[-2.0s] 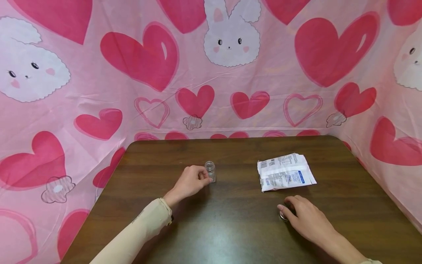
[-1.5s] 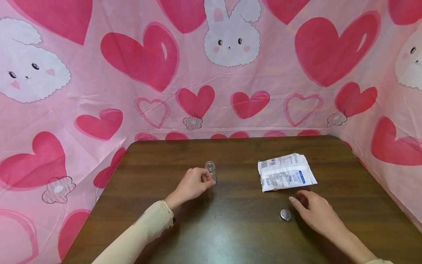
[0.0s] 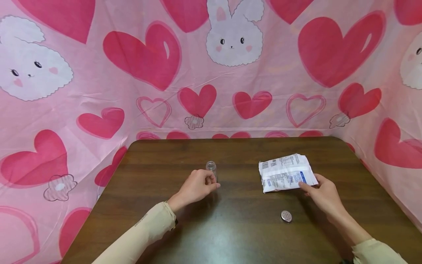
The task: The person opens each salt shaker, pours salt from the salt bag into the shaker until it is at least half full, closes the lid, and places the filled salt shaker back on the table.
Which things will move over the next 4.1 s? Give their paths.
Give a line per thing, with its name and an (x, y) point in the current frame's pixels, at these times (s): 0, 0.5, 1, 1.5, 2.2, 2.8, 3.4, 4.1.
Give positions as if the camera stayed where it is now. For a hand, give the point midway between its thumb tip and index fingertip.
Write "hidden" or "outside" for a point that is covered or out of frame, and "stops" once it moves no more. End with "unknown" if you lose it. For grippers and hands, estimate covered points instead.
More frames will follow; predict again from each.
white salt bag with blue label: (287, 173) (286, 172) (284, 171) (281, 172) (277, 172) (272, 172) (268, 174) (265, 174)
left hand: (217, 188) (217, 188) (218, 188) (219, 189) (221, 190) (223, 191) (226, 190) (233, 190)
right hand: (304, 182) (304, 181) (302, 181) (300, 178) (297, 176) (291, 174) (285, 173) (280, 173)

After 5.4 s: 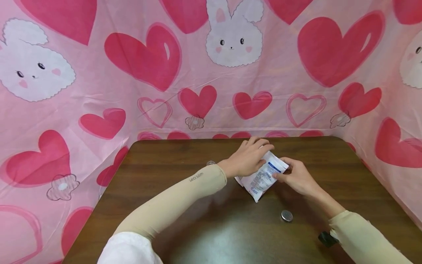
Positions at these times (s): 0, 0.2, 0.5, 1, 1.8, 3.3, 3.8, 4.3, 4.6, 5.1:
white salt bag with blue label: (262, 175) (261, 174) (261, 175) (259, 174) (259, 174) (256, 173) (256, 168) (257, 166) (257, 163) (257, 158)
left hand: (270, 156) (273, 157) (271, 158) (268, 157) (268, 157) (261, 155) (261, 152) (261, 150) (261, 148) (259, 142)
right hand: (274, 171) (274, 171) (272, 171) (266, 194) (259, 197) (259, 196) (260, 191) (261, 190) (261, 186) (263, 179)

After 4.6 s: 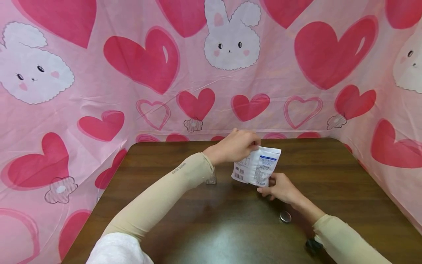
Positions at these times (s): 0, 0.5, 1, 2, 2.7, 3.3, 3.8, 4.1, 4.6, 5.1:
white salt bag with blue label: (255, 165) (255, 160) (257, 157) (260, 149) (258, 150) (260, 151) (256, 153) (256, 152) (254, 152) (251, 152)
left hand: (259, 149) (257, 144) (259, 141) (263, 131) (261, 132) (258, 135) (256, 134) (252, 136) (242, 139) (235, 141)
right hand: (260, 188) (261, 181) (262, 175) (255, 174) (253, 172) (257, 169) (253, 171) (254, 170) stops

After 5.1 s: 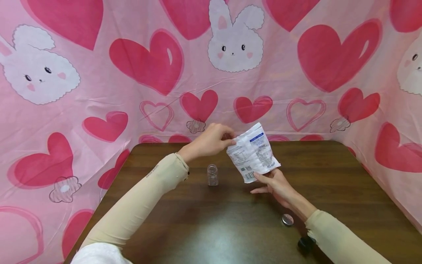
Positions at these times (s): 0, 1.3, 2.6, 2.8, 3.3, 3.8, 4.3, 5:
white salt bag with blue label: (253, 154) (249, 152) (242, 149) (240, 148) (238, 148) (236, 150) stops
left hand: (237, 143) (229, 142) (218, 146) (216, 147) (213, 150) (211, 152) (210, 154) (209, 157)
right hand: (253, 170) (249, 171) (249, 162) (248, 161) (247, 159) stops

